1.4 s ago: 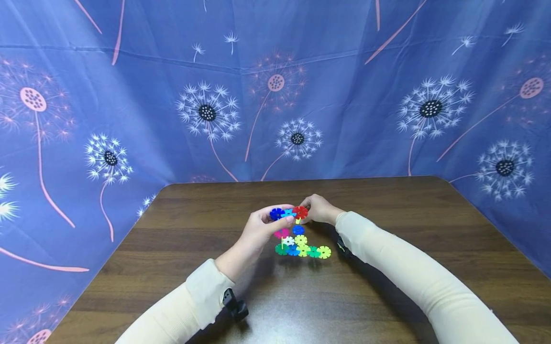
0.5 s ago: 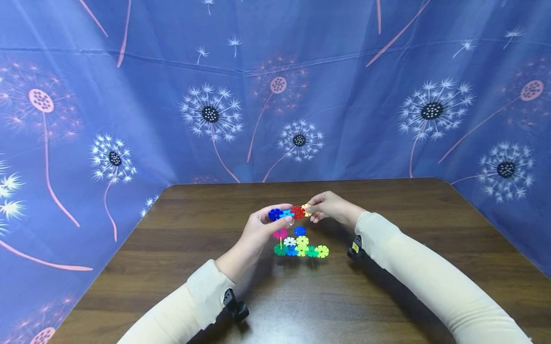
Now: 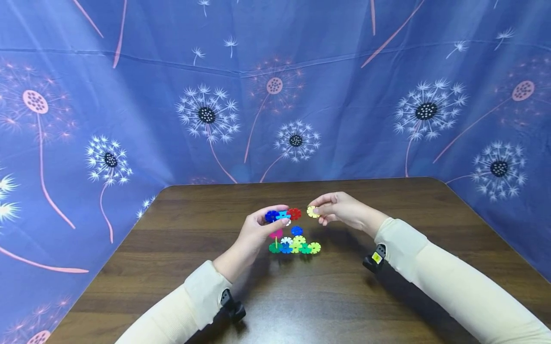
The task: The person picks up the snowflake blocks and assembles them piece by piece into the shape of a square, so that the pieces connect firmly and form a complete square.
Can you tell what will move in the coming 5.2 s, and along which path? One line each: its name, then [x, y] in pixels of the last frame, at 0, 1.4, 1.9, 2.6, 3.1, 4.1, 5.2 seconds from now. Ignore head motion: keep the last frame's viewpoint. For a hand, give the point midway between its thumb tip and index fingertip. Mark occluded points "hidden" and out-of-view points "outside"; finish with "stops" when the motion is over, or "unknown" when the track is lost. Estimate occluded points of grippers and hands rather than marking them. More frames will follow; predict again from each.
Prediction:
yellow snowflake block: [313, 212] [310, 219] [309, 223] [312, 223] [307, 224] [304, 220] [306, 218]
left hand: [292, 215] [301, 221] [302, 226] [308, 225] [307, 225] [303, 222] [303, 221]
right hand: [318, 212] [313, 217] [311, 222] [312, 221] [310, 223] [306, 216] [292, 220]

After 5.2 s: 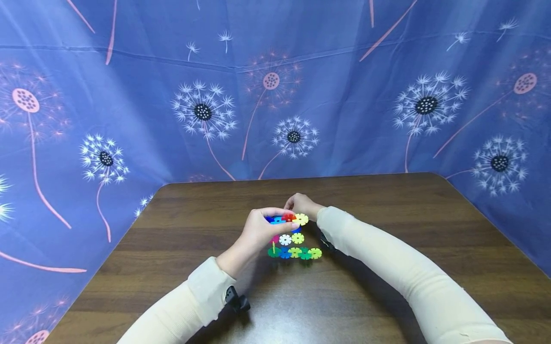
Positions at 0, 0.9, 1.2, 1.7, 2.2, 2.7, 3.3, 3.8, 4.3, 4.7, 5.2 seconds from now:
yellow snowflake block: [301, 219] [301, 219] [299, 219] [298, 217] [299, 217] [299, 219] [300, 217] [300, 221] [296, 221] [287, 219] hidden
white snowflake block: hidden [291, 207] [298, 206] [310, 207] [313, 215] [311, 218] [310, 217] [310, 219] [304, 219] [295, 216] [283, 204]
left hand: [300, 220] [299, 220] [298, 220] [297, 219] [298, 219] [298, 221] [300, 222] [301, 224] [309, 224] [300, 221] [290, 209]
right hand: [290, 217] [297, 208] [304, 205] [316, 206] [318, 213] [316, 216] [315, 216] [314, 219] [307, 218] [310, 209] [312, 213]

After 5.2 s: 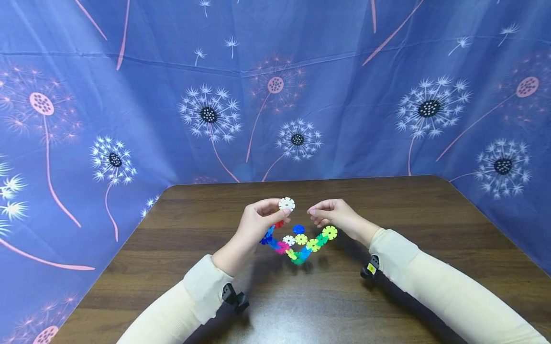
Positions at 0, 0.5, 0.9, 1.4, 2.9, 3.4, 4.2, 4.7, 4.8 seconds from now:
multicolored snowflake block assembly: [288, 247] [287, 234] [285, 230] [285, 230] [287, 231] [287, 229] [292, 231] [294, 235] [296, 235]
white snowflake block: [287, 204] [273, 195] [270, 193] [270, 192] [272, 195] [274, 198] [277, 201] stops
yellow snowflake block: [301, 239] [300, 240] [299, 241] [300, 240] [309, 183] [290, 198] [289, 201] stops
left hand: [293, 209] [280, 199] [278, 195] [277, 195] [278, 197] [280, 200] [282, 203] [285, 203] [289, 202]
right hand: [315, 214] [312, 236] [310, 244] [312, 242] [320, 183] [299, 196] [298, 200] stops

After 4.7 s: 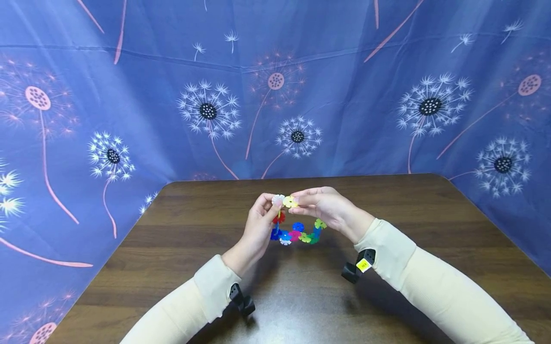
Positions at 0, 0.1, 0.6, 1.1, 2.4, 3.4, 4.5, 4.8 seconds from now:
white snowflake block: [278, 201] [278, 202] [277, 206] [273, 206] [264, 201] stops
yellow snowflake block: [290, 202] [291, 202] [290, 205] [285, 204] [277, 199] [275, 199] [278, 202] [279, 201]
dark blue snowflake block: [298, 227] [298, 227] [298, 227] [298, 227] hidden hidden [308, 183] [303, 184]
left hand: [286, 201] [290, 200] [300, 204] [295, 204] [287, 199] [285, 198] [287, 202] [289, 200]
right hand: [298, 199] [299, 199] [301, 203] [305, 195] [325, 210] [308, 223] [313, 182] [310, 183]

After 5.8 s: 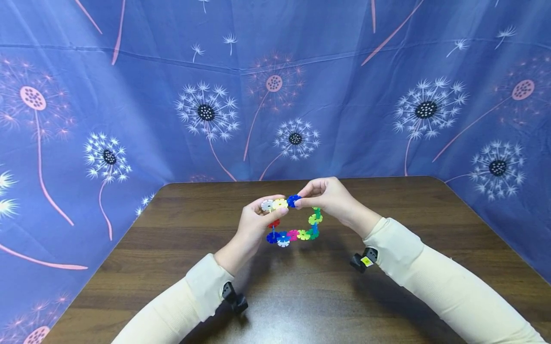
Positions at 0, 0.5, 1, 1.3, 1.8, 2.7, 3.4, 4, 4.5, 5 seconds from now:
white snowflake block: [268, 205] [268, 205] [269, 206] [272, 207] [268, 208] [260, 206] [256, 202] [254, 196] stops
yellow snowflake block: [280, 204] [280, 205] [281, 206] [283, 206] [280, 207] [271, 206] [268, 202] [265, 196] stops
dark blue snowflake block: [294, 202] [293, 203] [293, 205] [293, 205] [290, 204] [284, 203] [280, 199] [278, 192] stops
white snowflake block: [283, 243] [283, 243] [283, 243] [283, 243] [283, 243] [283, 243] [283, 243] [282, 242] [284, 242] [290, 233]
left hand: [290, 204] [291, 205] [294, 207] [296, 208] [297, 206] [288, 205] [285, 200] [282, 193] stops
right hand: [302, 202] [301, 206] [302, 208] [302, 209] [299, 206] [310, 185] [293, 226] [288, 240] [289, 242] [291, 228]

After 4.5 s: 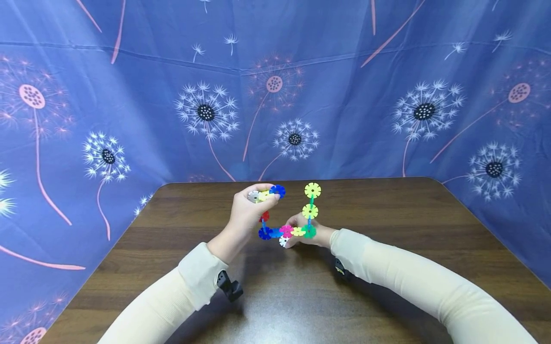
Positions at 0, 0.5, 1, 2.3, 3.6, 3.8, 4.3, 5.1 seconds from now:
white snowflake block: [253, 196] [254, 198] [257, 201] [256, 203] [260, 205] stops
yellow snowflake block: [264, 196] [265, 197] [268, 201] [267, 203] stops
dark blue snowflake block: [277, 192] [278, 194] [281, 198] [279, 200] stops
white snowflake block: [284, 242] [290, 233] [291, 204] [294, 198] [294, 201] [293, 202] [292, 198] [294, 202]
left hand: [282, 193] [282, 195] [286, 200] [284, 203] stops
right hand: [289, 243] [290, 228] [297, 201] [298, 197] [299, 201] [300, 200] [316, 195] [320, 199]

